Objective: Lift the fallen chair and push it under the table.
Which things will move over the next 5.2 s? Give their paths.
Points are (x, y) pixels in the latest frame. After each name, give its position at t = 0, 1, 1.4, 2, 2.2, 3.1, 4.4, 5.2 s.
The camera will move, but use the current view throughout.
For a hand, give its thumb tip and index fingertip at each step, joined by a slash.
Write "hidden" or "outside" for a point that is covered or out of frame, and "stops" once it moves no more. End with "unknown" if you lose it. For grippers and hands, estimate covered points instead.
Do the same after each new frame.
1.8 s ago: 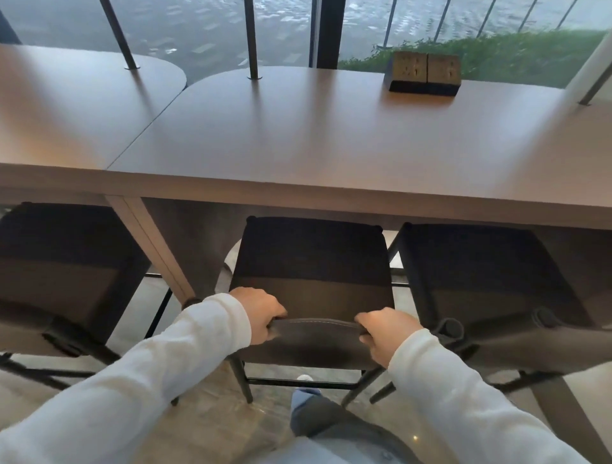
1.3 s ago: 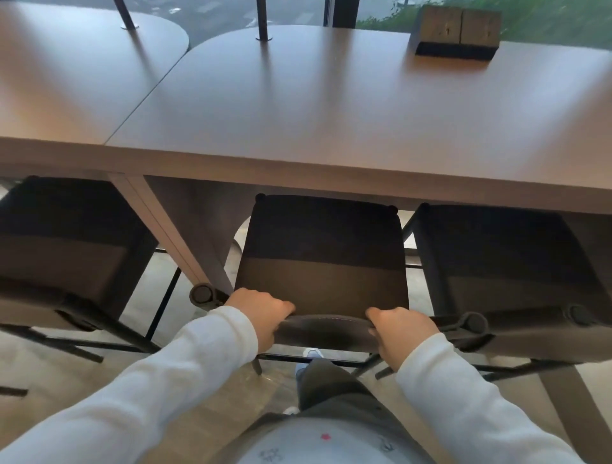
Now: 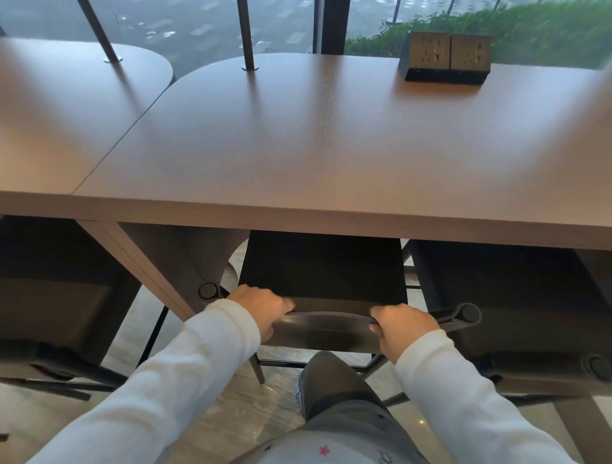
dark bar chair: (521, 320) (521, 320) (521, 320) (521, 320) (521, 320) (488, 312) (472, 303) (461, 292)
left hand: (267, 314)/(289, 303) (268, 302)/(277, 292) (274, 310)/(285, 295) (599, 358)/(597, 328) outside (536, 326)/(534, 308) (550, 321)/(522, 316) (545, 313)/(522, 305)
right hand: (371, 327)/(368, 318) (378, 314)/(374, 306) (405, 332)/(388, 291) outside outside outside outside outside

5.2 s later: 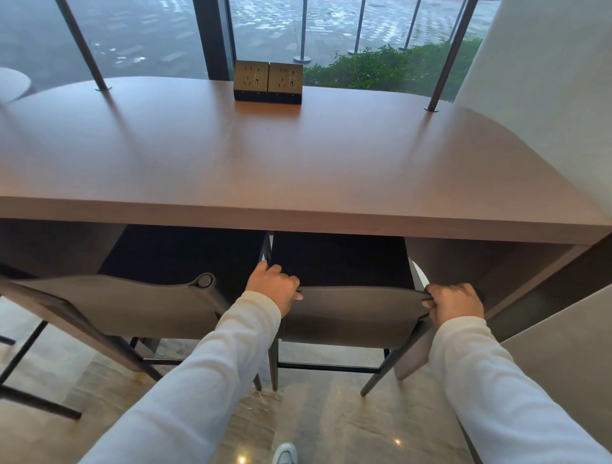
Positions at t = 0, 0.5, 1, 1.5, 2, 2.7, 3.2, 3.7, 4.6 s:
dark bar chair: (346, 292) (346, 292) (353, 274) (353, 274) hidden hidden hidden hidden hidden
left hand: (297, 289)/(289, 284) (302, 291)/(290, 283) (182, 348)/(189, 315) outside outside outside outside outside outside
right hand: (431, 298)/(427, 293) (429, 299)/(425, 289) (279, 323)/(270, 291) outside outside outside outside outside outside

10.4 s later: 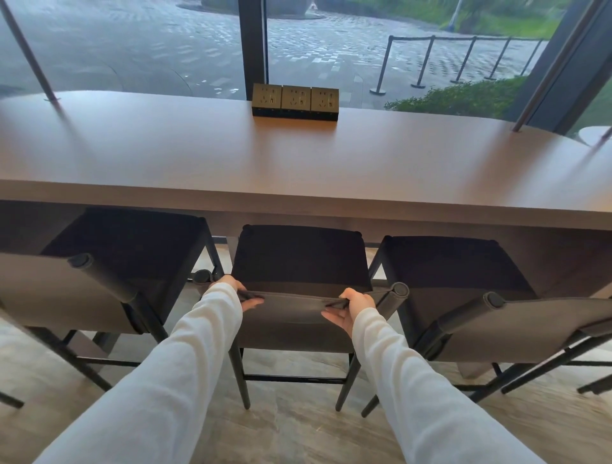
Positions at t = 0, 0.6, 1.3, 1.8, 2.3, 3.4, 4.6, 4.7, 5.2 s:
left hand: (250, 292)/(247, 288) (242, 297)/(243, 292) (242, 293)/(240, 288) (232, 276)/(236, 282) (49, 350)/(75, 339) outside unknown
right hand: (337, 298)/(341, 295) (336, 300)/(339, 296) (335, 300)/(338, 297) (314, 283)/(314, 302) (156, 311)/(150, 320) outside outside outside outside

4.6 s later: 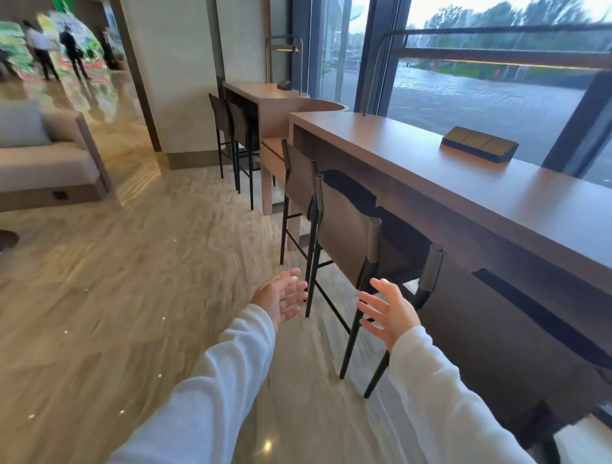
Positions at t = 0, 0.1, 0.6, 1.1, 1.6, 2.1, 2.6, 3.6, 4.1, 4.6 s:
dark bar chair: (363, 239) (363, 239) (363, 239) (363, 239) (363, 239) (364, 234) (372, 236) (373, 238) (373, 238) (377, 235)
left hand: (294, 279)/(303, 272) (290, 257)/(298, 251) (310, 197)/(314, 198) (330, 184)/(331, 188) (337, 187)/(333, 195) (336, 193)/(337, 195) (346, 196)/(346, 198) (346, 198)/(347, 200) (347, 199)/(347, 201) (352, 197)/(352, 200)
right hand: (378, 279)/(370, 283) (365, 259)/(359, 264) (347, 215)/(346, 224) (355, 206)/(352, 218) (365, 209)/(363, 224) (360, 221)/(364, 222) (378, 224)/(382, 227) (379, 224)/(380, 226) (380, 224)/(380, 226) (385, 220)/(384, 223)

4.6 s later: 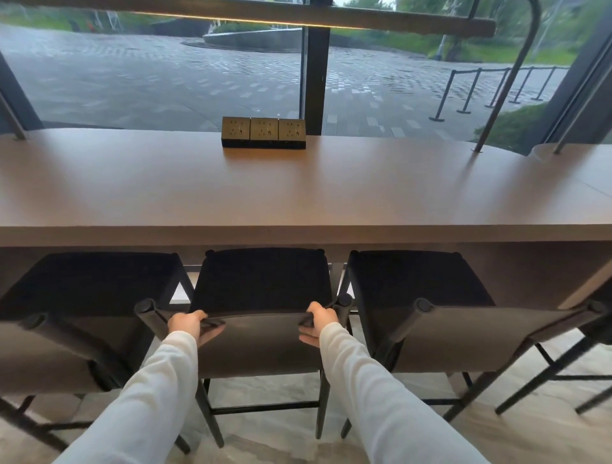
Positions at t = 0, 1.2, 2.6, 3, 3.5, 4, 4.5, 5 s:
dark bar chair: (430, 311) (430, 311) (444, 314) (442, 315) (443, 316) (443, 316) hidden hidden
left hand: (208, 316)/(204, 314) (380, 314)/(380, 292) (425, 322)/(429, 309) (411, 323)/(420, 309) (351, 318)/(355, 293) (200, 382)/(183, 359) outside unknown
right hand: (306, 310)/(304, 314) (418, 308)/(416, 276) (482, 320)/(468, 313) (476, 322)/(459, 312) (420, 325)/(399, 306) (273, 359)/(265, 334) outside outside

